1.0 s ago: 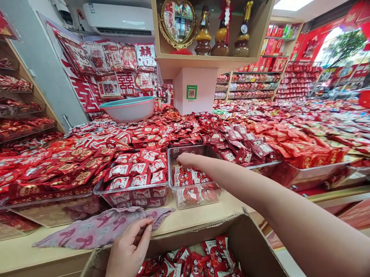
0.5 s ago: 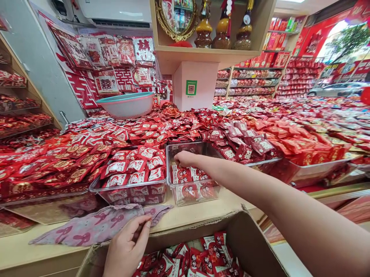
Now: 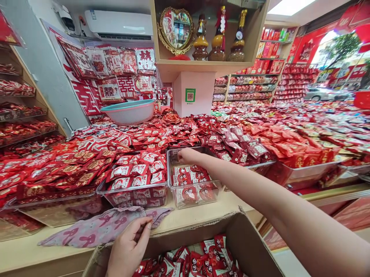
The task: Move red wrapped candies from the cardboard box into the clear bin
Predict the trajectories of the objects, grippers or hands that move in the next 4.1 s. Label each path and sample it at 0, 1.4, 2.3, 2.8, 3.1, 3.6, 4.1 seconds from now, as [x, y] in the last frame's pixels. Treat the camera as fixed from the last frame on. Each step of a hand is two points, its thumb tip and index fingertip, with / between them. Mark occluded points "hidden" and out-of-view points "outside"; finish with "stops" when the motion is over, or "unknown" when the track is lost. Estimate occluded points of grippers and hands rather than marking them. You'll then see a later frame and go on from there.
red and white wrapped candy: hidden hidden [188, 252] [203, 162] hidden hidden hidden
left hand: [151, 226]/[152, 221] [181, 264]/[187, 254] [175, 240]/[179, 247] [135, 220]/[136, 215] [138, 222]/[137, 218] stops
right hand: [181, 162]/[181, 162] outside [191, 250]/[195, 253] [209, 163]/[206, 161] [213, 181]/[206, 179] [210, 193]/[210, 185] unknown

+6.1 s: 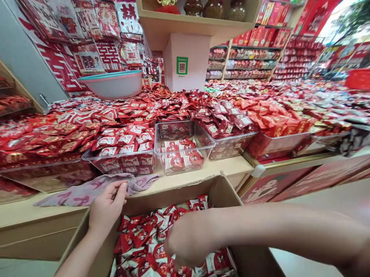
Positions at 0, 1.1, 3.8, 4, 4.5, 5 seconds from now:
left hand: [126, 187]/[127, 185] [148, 193]/[151, 204] [124, 185]/[124, 187] [124, 186]/[123, 188] [152, 191]/[157, 195] [149, 191]/[150, 206]
right hand: [178, 265]/[177, 260] [161, 187]/[165, 200] [182, 258]/[182, 255] [184, 258]/[181, 254] [162, 191]/[164, 197] [161, 193]/[171, 201]

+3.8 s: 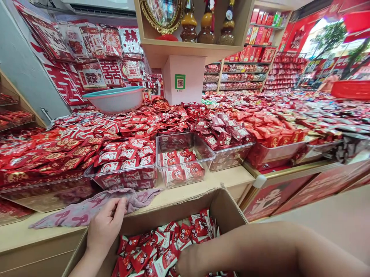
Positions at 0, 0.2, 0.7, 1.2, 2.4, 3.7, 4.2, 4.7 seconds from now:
red and white wrapped candy: hidden hidden [158, 214] [162, 218] [166, 213] hidden [169, 153] [169, 151]
left hand: [126, 201]/[126, 203] [125, 202]/[125, 204] [155, 207]/[159, 211] [152, 207]/[153, 224] [162, 221]/[164, 207] [138, 204]/[139, 201] stops
right hand: outside outside [165, 207]/[168, 213] [165, 210]/[174, 218] [169, 210]/[168, 202] unknown

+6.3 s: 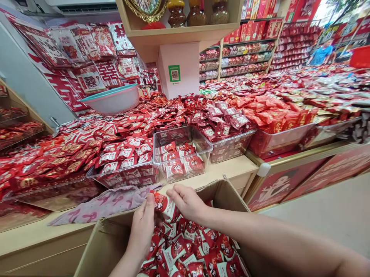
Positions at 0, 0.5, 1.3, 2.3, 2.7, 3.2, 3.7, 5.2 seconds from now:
red and white wrapped candy: [163, 205] [169, 207] [166, 138] [166, 148] stops
red and white wrapped candy: hidden hidden hidden hidden hidden hidden [159, 219] [159, 202]
left hand: [155, 197]/[164, 201] [166, 205]/[158, 190] [134, 196]/[134, 190] [138, 199]/[140, 195] [139, 199]/[141, 195] [140, 201]/[142, 197] [151, 204]/[155, 202] [144, 203]/[143, 191]
right hand: [168, 192]/[174, 202] [165, 198]/[171, 196] [174, 135]/[178, 136] [170, 143]/[172, 144] [189, 263]/[179, 252] [180, 253]/[180, 244] [154, 206]/[165, 214] [163, 195]/[161, 196]

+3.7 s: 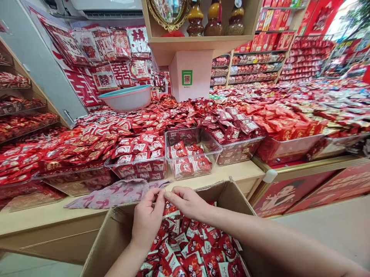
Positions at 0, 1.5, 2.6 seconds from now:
red and white wrapped candy: [170, 208] [170, 192] hidden
left hand: [163, 193]/[166, 192] [158, 191]/[155, 182] [148, 190]/[148, 187]
right hand: [167, 195]/[176, 204] [176, 186]/[173, 187] unknown

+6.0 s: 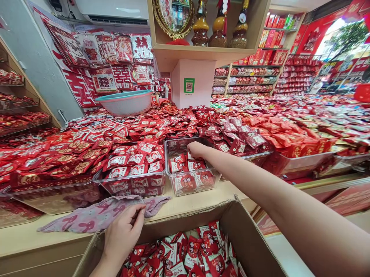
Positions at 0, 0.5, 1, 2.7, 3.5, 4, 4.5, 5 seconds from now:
red and white wrapped candy: hidden hidden hidden hidden [181, 226] [190, 224] [176, 223] [178, 229]
left hand: [143, 211]/[144, 207] [143, 211]/[144, 206] [143, 211]/[145, 206] [145, 213]/[146, 207] [197, 240]/[192, 223] [176, 224]/[185, 227] [175, 228]/[171, 209] [167, 224]/[165, 211]
right hand: [193, 156]/[190, 155] [185, 157]/[185, 155] [187, 158]/[187, 158] outside/[203, 275] [184, 207]/[186, 207] [196, 202]/[202, 216] [188, 225]/[187, 210] [186, 219]/[190, 220]

